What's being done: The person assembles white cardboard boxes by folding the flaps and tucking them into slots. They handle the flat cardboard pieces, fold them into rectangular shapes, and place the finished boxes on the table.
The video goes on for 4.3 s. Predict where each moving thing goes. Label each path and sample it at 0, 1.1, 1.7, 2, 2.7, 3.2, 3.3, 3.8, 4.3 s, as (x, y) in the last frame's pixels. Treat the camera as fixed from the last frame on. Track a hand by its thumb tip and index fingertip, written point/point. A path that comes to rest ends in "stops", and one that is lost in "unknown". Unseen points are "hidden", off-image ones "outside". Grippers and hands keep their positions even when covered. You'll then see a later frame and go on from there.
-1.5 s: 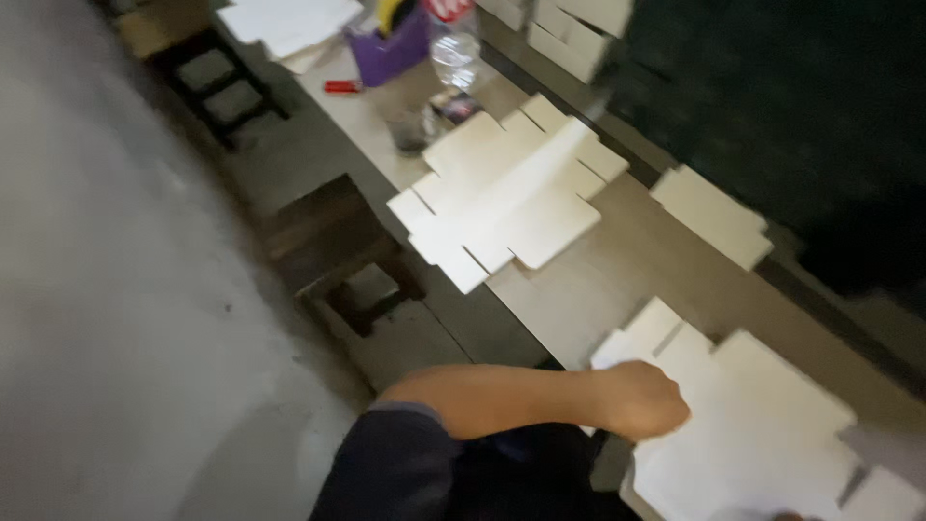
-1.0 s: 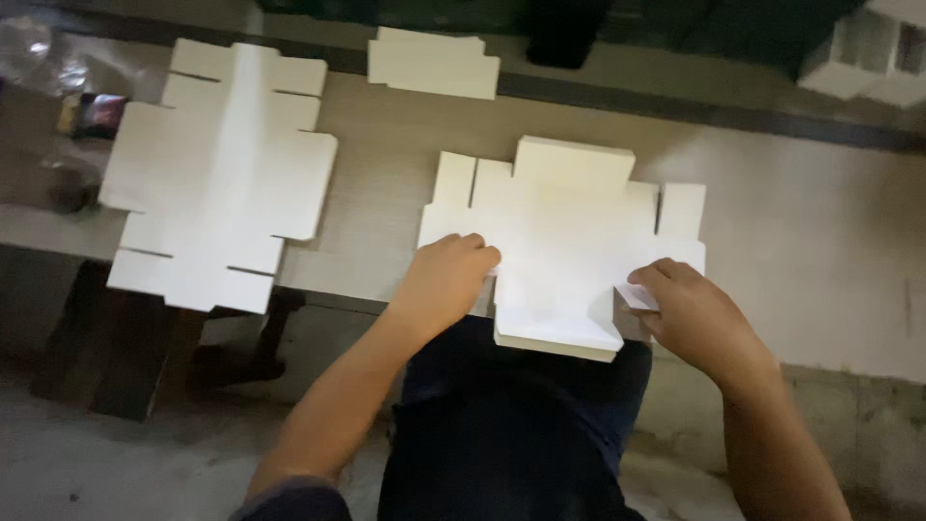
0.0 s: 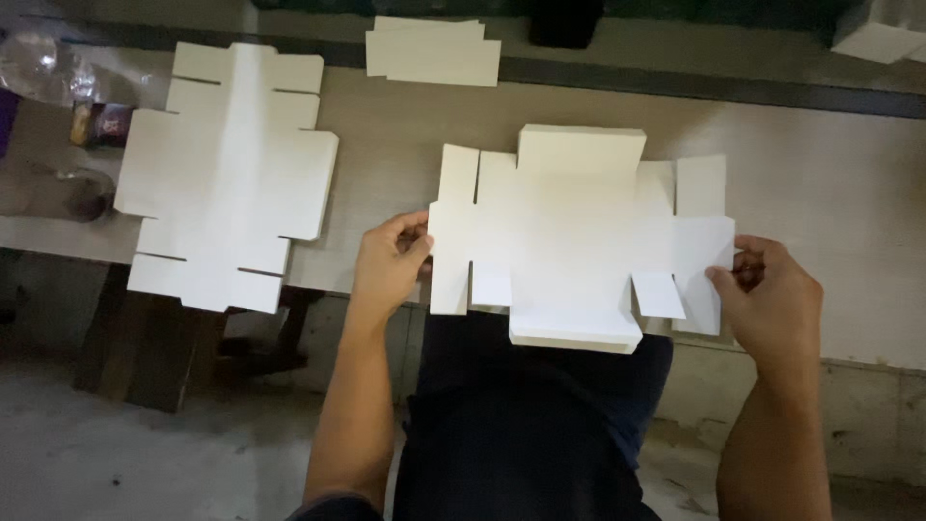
white cardboard box blank: (576, 236) (566, 236) (565, 236) (575, 235) (695, 199) (677, 188) stops
left hand: (428, 239)/(434, 219) (430, 251)/(422, 222) (429, 250)/(419, 223) (438, 221)/(432, 192) (682, 183)/(713, 161) (611, 317)/(618, 293) (612, 313)/(617, 292) (630, 234)/(639, 234) (630, 234)/(634, 238)
right hand: (714, 272)/(737, 244) (706, 267)/(726, 244) (706, 259)/(726, 246) (711, 283)/(718, 263) (612, 321)/(615, 306) (644, 327)/(642, 304) (646, 321)/(643, 301) (673, 251)/(671, 243) (657, 250)/(661, 252)

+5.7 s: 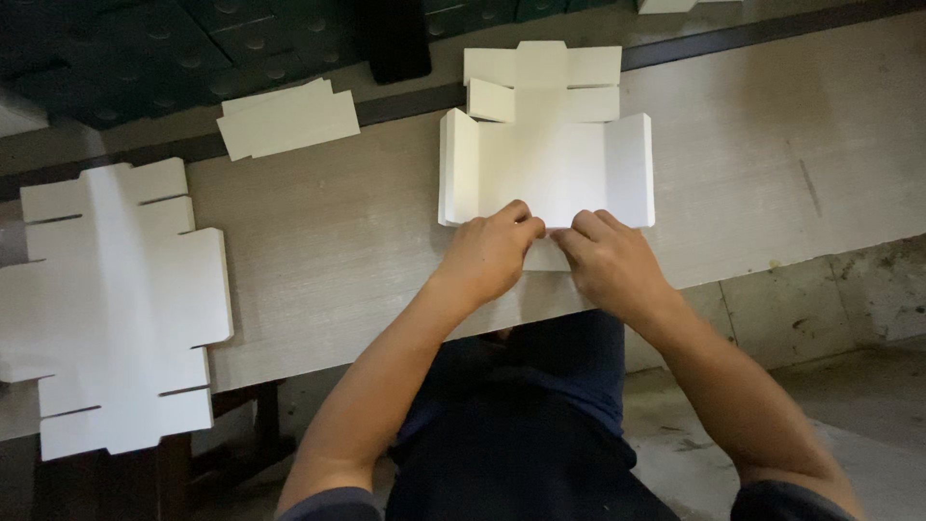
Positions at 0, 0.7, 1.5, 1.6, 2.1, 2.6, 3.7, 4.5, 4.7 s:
white cardboard box blank: (546, 169) (544, 171) (483, 221) (486, 226) (553, 202) (558, 185) stops
left hand: (524, 239)/(540, 235) (533, 260)/(548, 254) (356, 251)/(380, 234) (367, 242)/(382, 223) (540, 131)/(585, 109) (549, 309)/(542, 296) (550, 285)/(544, 287) (538, 254)/(546, 255) (541, 257)/(543, 257)
right hand: (561, 241)/(560, 244) (582, 269)/(574, 260) (649, 225)/(633, 179) (650, 234)/(634, 188) (596, 327)/(585, 315) (588, 306)/(578, 298) (582, 306)/(575, 287) (572, 262)/(573, 259) (577, 267)/(570, 255)

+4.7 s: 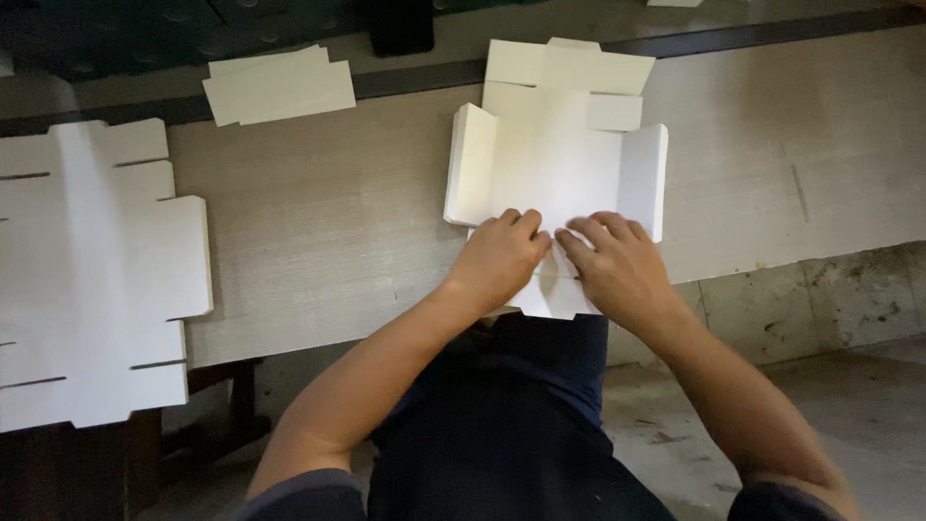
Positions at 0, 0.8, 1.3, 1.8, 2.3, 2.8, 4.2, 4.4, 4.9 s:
white cardboard box blank: (557, 174) (557, 168) (555, 166) (549, 163) (541, 174) (539, 172) (481, 218) (470, 214) (468, 203)
left hand: (534, 245)/(537, 245) (537, 250)/(551, 244) (537, 244)/(538, 247) (530, 265)/(547, 258) (540, 313)/(548, 300) (480, 289)/(444, 259) (395, 308)/(387, 274) (366, 281)/(341, 251) (355, 274)/(339, 243)
right hand: (570, 256)/(563, 244) (575, 250)/(568, 249) (566, 253)/(572, 256) (615, 287)/(619, 243) (580, 326)/(578, 292) (615, 287)/(616, 265) (572, 210)/(588, 175) (584, 175)/(600, 147) (591, 169)/(607, 155)

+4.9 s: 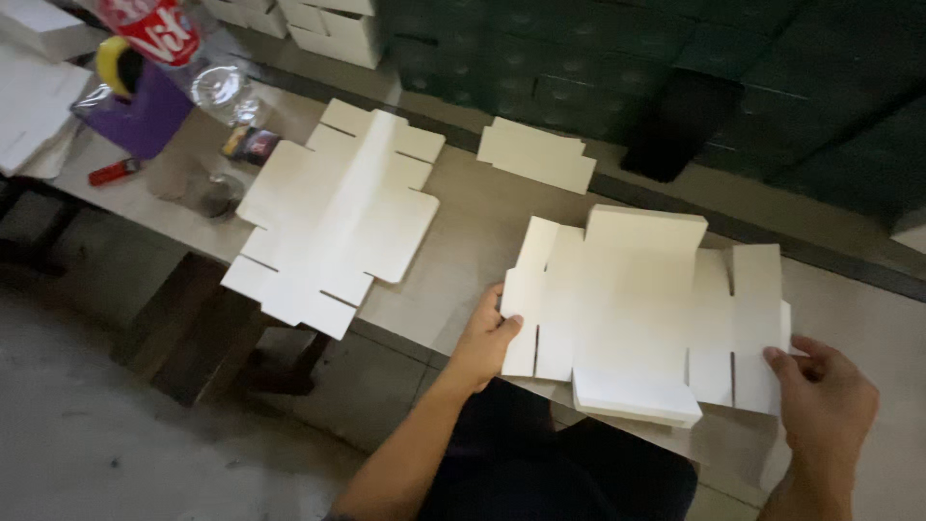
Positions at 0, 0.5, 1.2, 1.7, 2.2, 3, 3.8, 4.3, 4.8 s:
white cardboard box blank: (641, 316) (618, 288) (664, 290) (638, 348) (628, 357) (630, 351) (645, 379) (651, 383) (655, 376)
white cardboard box blank: hidden (541, 306) (357, 225) (367, 219) stops
left hand: (518, 319)/(517, 288) (443, 309)/(437, 286) (290, 299)/(274, 278) (513, 320)/(481, 270) (508, 390)/(557, 361) (556, 347)/(562, 333) (593, 398)/(596, 398) (588, 414)/(610, 402) (555, 383)/(587, 332)
right hand: (774, 350)/(795, 346) (735, 370)/(744, 402) (779, 377)/(806, 337) (749, 403)/(769, 388) (684, 508)/(686, 420) (717, 402)/(742, 384) (636, 416)/(627, 405) (592, 448)/(610, 391) (634, 384)/(634, 387)

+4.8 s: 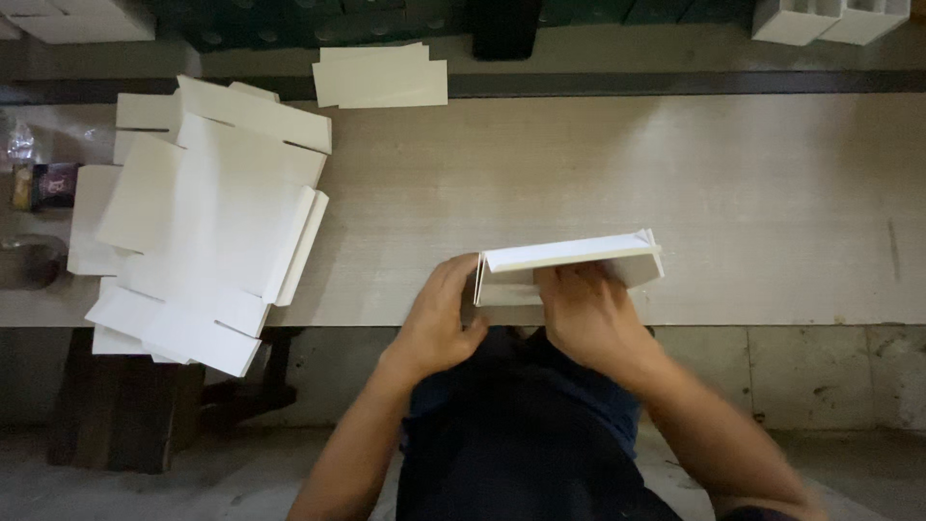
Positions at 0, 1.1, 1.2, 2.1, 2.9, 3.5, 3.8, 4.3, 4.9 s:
white cardboard box blank: (564, 269) (540, 233) (537, 231) (540, 247) (549, 239) (544, 236) (544, 238) (517, 227) (538, 221)
left hand: (477, 314)/(487, 253) (498, 297)/(477, 245) (496, 293)/(473, 245) (516, 302)/(519, 305) (528, 295)/(537, 299) (531, 311)/(528, 315) (529, 314)/(527, 313) (490, 301)/(492, 295) (531, 288)/(528, 292)
right hand: (549, 285)/(550, 287) (505, 313)/(498, 298) (511, 309)/(507, 302) (547, 329)/(559, 299) (560, 329)/(565, 297) (552, 329)/(557, 291) (552, 330)/(556, 288) (576, 292)/(574, 281) (561, 315)/(560, 295)

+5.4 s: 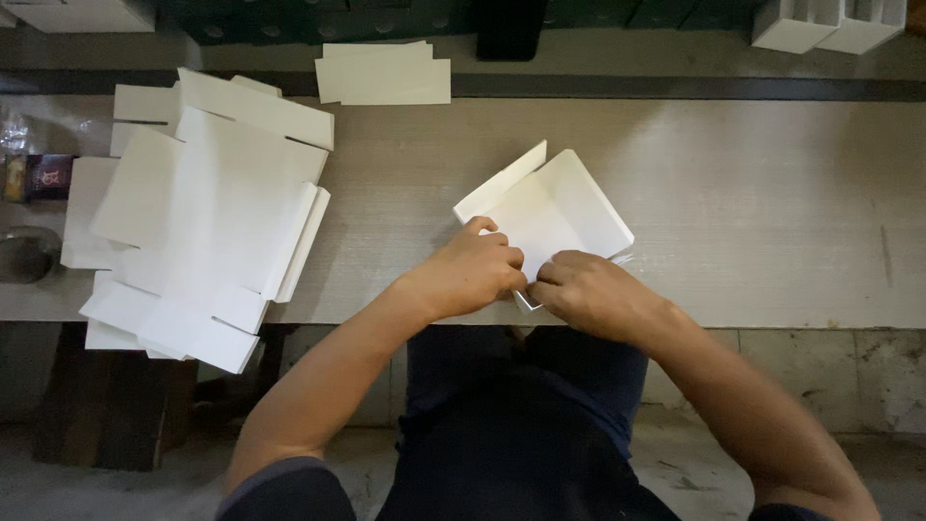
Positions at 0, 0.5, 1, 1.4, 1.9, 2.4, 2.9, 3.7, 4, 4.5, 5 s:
white cardboard box blank: (543, 224) (544, 228) (546, 224) (547, 225) (544, 213) (554, 234) (537, 260) (542, 260) (534, 245) (545, 250) (543, 252)
left hand: (510, 292)/(509, 288) (507, 292)/(506, 292) (509, 281)/(501, 282) (510, 281)/(504, 288) (515, 287)/(498, 258) (518, 267)/(505, 261) (485, 268)/(478, 261) (496, 269)/(489, 251) (496, 243)/(503, 240) (512, 280)/(510, 282) (491, 292)/(486, 271)
right hand: (544, 298)/(544, 296) (545, 299)/(546, 300) (548, 308)/(544, 302) (547, 313)/(537, 300) (575, 284)/(571, 278) (550, 258)/(550, 229) (605, 256)/(586, 225) (567, 234)/(586, 229) (577, 240)/(557, 239) (557, 276)/(550, 271) (521, 317)/(527, 264)

